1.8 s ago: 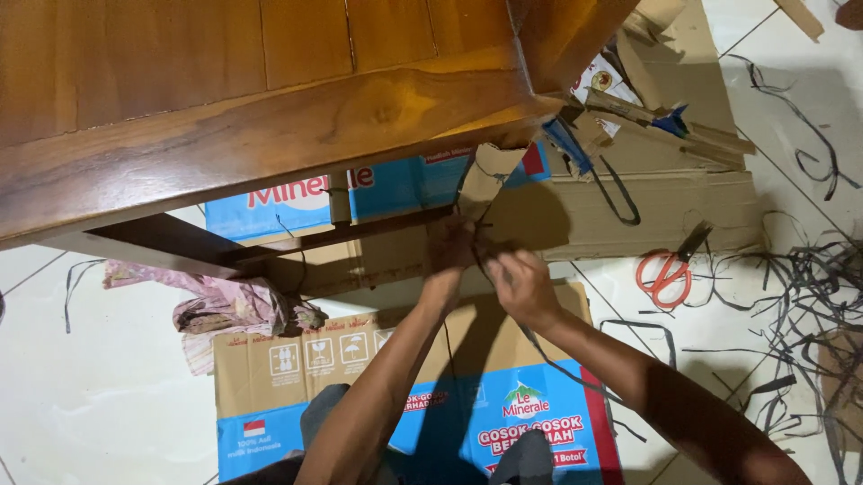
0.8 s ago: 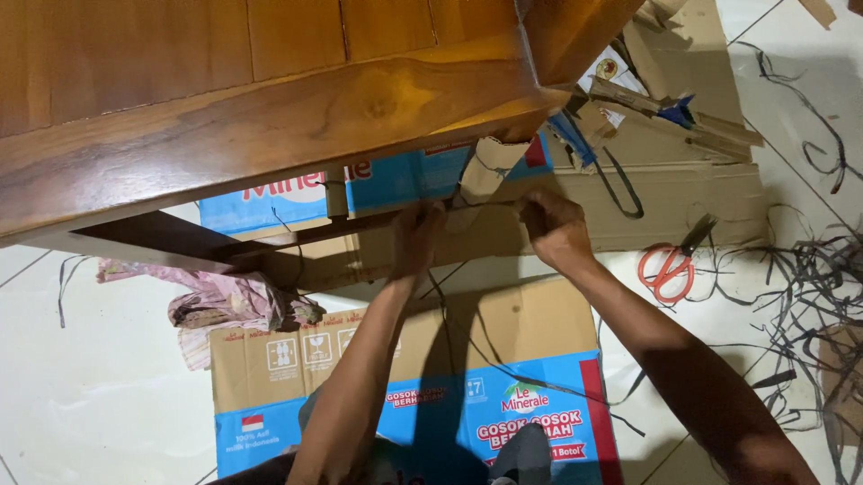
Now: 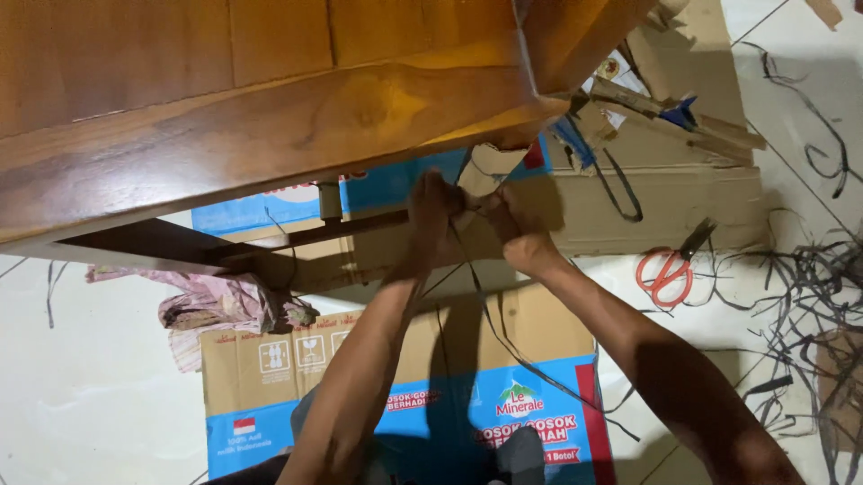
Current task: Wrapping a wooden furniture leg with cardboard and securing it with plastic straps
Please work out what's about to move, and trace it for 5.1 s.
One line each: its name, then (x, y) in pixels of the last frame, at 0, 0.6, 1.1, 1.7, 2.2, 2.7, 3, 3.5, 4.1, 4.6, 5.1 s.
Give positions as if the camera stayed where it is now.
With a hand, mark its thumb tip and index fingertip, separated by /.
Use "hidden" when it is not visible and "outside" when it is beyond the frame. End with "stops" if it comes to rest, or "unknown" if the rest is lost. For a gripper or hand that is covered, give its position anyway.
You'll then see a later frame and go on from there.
long black plastic strap: (483, 303) (479, 299) (475, 300) (478, 316) (499, 324) (502, 316) (520, 319) (518, 318) stops
left hand: (437, 166)/(442, 190) (428, 168)/(439, 193) (438, 181)/(445, 203) (421, 183)/(430, 204) (480, 266)/(473, 276) (477, 237)/(468, 223) (467, 245)/(460, 222) (430, 204)/(440, 203) (463, 199)/(468, 202) (464, 208)/(454, 215) (466, 219)/(464, 217)
right hand: (505, 184)/(497, 185) (482, 205)/(483, 202) (489, 200)/(492, 210) (497, 217)/(492, 212) (480, 225)/(477, 212) (471, 224)/(468, 214) (472, 221)/(469, 207) (466, 221)/(464, 202) (466, 210)/(468, 210) (461, 224)/(462, 205) (470, 216)/(467, 213)

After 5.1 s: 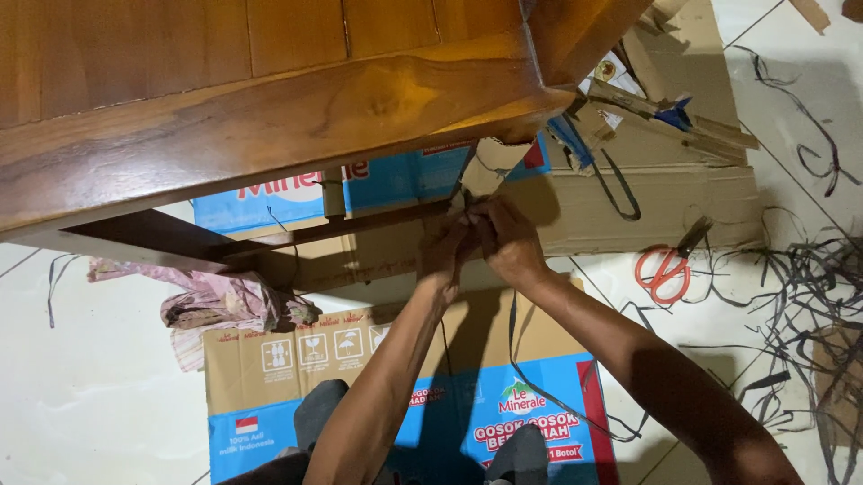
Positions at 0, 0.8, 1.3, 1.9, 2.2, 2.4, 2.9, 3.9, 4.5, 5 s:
red-handled scissors: (672, 261) (672, 261) (672, 261) (672, 261) (672, 261) (672, 261) (672, 261) (685, 250) (661, 255) (529, 266)
long black plastic strap: (512, 317) (509, 319) (514, 321) (506, 330) (502, 339) (505, 342) (505, 346) (502, 335) (475, 329) (470, 338)
left hand: (466, 219)/(464, 217) (464, 210)/(461, 209) (455, 202)/(457, 196) (479, 208)/(475, 206) (480, 205)/(476, 202) (481, 207)/(475, 206) (481, 210)/(478, 208) (470, 232)/(467, 243) (468, 229)/(458, 234) (465, 214)/(460, 221)
right hand: (472, 214)/(468, 211) (490, 231)/(490, 224) (517, 249)/(523, 264) (495, 247)/(502, 261) (491, 253)/(497, 267) (495, 256)/(502, 268) (491, 259)/(498, 271) (646, 263)/(652, 270) (650, 267)/(651, 258) (546, 284)/(529, 261)

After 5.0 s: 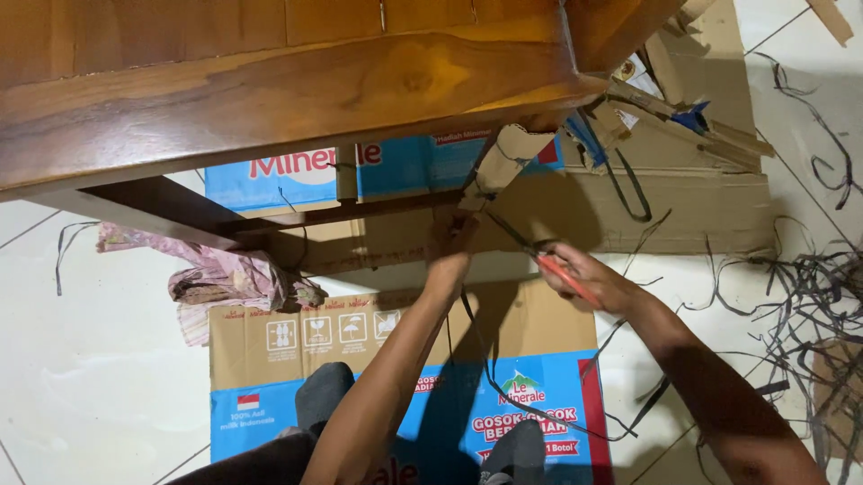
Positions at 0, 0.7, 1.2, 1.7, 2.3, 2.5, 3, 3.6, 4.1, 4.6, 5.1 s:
red-handled scissors: (543, 260) (521, 240) (524, 239) (523, 238) (522, 238) (521, 238) (517, 256) (591, 264) (597, 260) stops
long black plastic strap: (477, 330) (474, 329) (474, 327) (471, 327) (470, 326) (470, 326) (469, 327) (495, 329) (553, 329) (537, 312) (522, 300)
left hand: (480, 206)/(474, 213) (478, 210)/(470, 211) (473, 228)/(469, 221) (473, 213)/(470, 215) (472, 218)/(468, 216) (477, 226)/(473, 220) (465, 235)/(467, 220) (483, 254)/(476, 253) (477, 248)/(468, 246) (494, 205)/(483, 194) (487, 211)/(472, 192)
right hand: (557, 281)/(540, 257) (525, 253)/(538, 270) (523, 256)/(520, 251) (531, 251)/(525, 235) (526, 259)/(525, 247) (528, 262)/(527, 243) (514, 264)/(529, 266) (592, 276)/(601, 266) (533, 260)/(539, 271) (532, 194)/(529, 190) (484, 190)/(495, 181)

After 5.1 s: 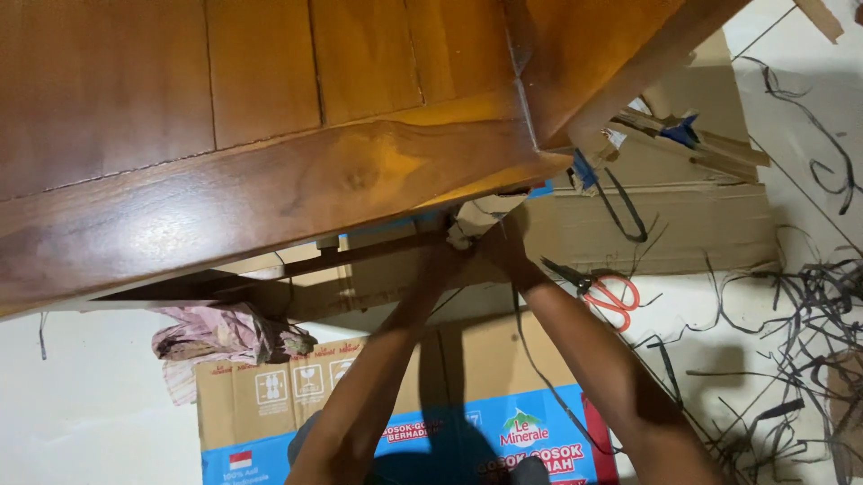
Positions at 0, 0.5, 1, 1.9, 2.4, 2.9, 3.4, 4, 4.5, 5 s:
long black plastic strap: (520, 330) (533, 329) (507, 345) (505, 371) (504, 369) (505, 373) (505, 376) (501, 362) (469, 386) (477, 366)
left hand: (479, 240)/(462, 220) (434, 235)/(436, 225) (465, 264)/(465, 253) (472, 251)/(463, 250) (479, 259)/(473, 251) (463, 257)/(462, 253) (460, 273)/(453, 259) (465, 251)/(459, 256) (465, 264)/(461, 261) (444, 256)/(443, 253)
right hand: (474, 217)/(485, 207) (463, 217)/(478, 215) (478, 238)/(474, 242) (474, 257)/(472, 258) (477, 261)/(473, 265) (472, 252)/(475, 256) (468, 251)/(464, 251) (463, 270)/(468, 260) (458, 255)/(464, 266) (475, 264)/(474, 258)

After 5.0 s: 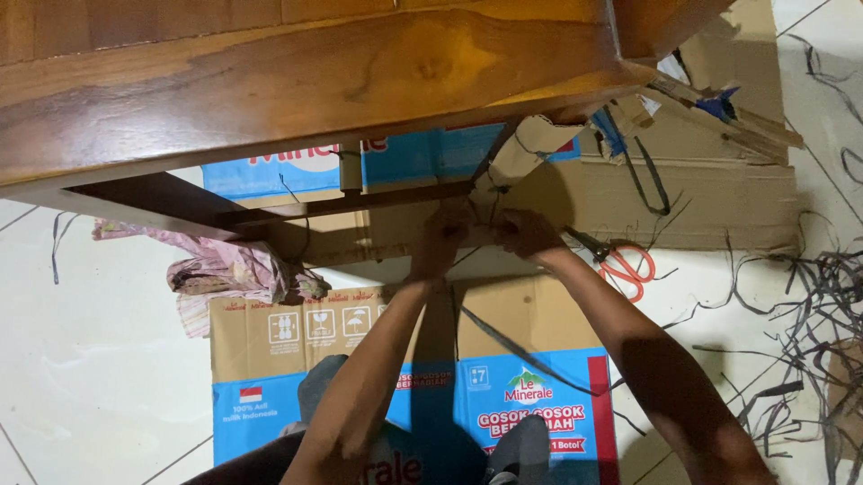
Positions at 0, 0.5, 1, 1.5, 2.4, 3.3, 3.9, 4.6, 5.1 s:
long black plastic strap: (489, 331) (468, 333) (462, 333) (480, 345) (466, 344) (481, 337) (479, 326) (482, 335) (486, 333)
left hand: (466, 218)/(465, 216) (462, 217)/(458, 207) (444, 200)/(449, 198) (447, 208)/(456, 208) (487, 237)/(483, 232) (484, 224)/(483, 226) (474, 218)/(475, 224) (481, 244)/(475, 238) (468, 260)/(468, 242)
right hand: (495, 230)/(494, 225) (491, 229)/(496, 226) (508, 230)/(505, 214) (489, 227)/(490, 219) (501, 218)/(507, 195) (496, 224)/(493, 211) (491, 230)/(480, 214) stops

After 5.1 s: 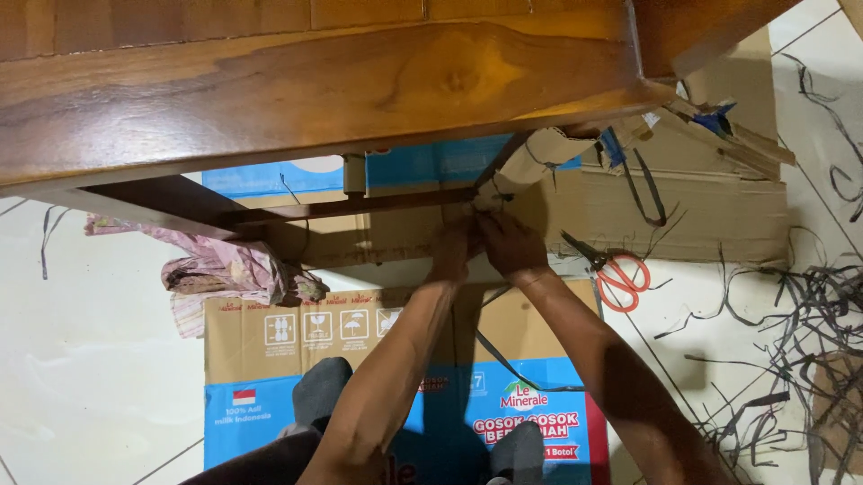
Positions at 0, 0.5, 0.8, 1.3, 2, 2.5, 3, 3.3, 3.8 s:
long black plastic strap: (479, 333) (469, 334) (467, 331) (460, 342) (456, 342) (451, 343) (451, 349) (452, 359) (471, 333)
left hand: (461, 260)/(462, 243) (466, 232)/(468, 231) (469, 229)/(469, 228) (478, 214)/(478, 222) (486, 214)/(482, 216) (457, 211)/(465, 215) (458, 208)/(457, 198) (481, 240)/(470, 210) (478, 234)/(474, 218)
right hand: (485, 230)/(481, 216) (486, 225)/(481, 213) (486, 226)/(484, 215) (491, 222)/(492, 225) (499, 239)/(497, 232) (489, 243)/(490, 236) (490, 274)/(496, 271) (490, 274)/(492, 247) (489, 232)/(496, 226)

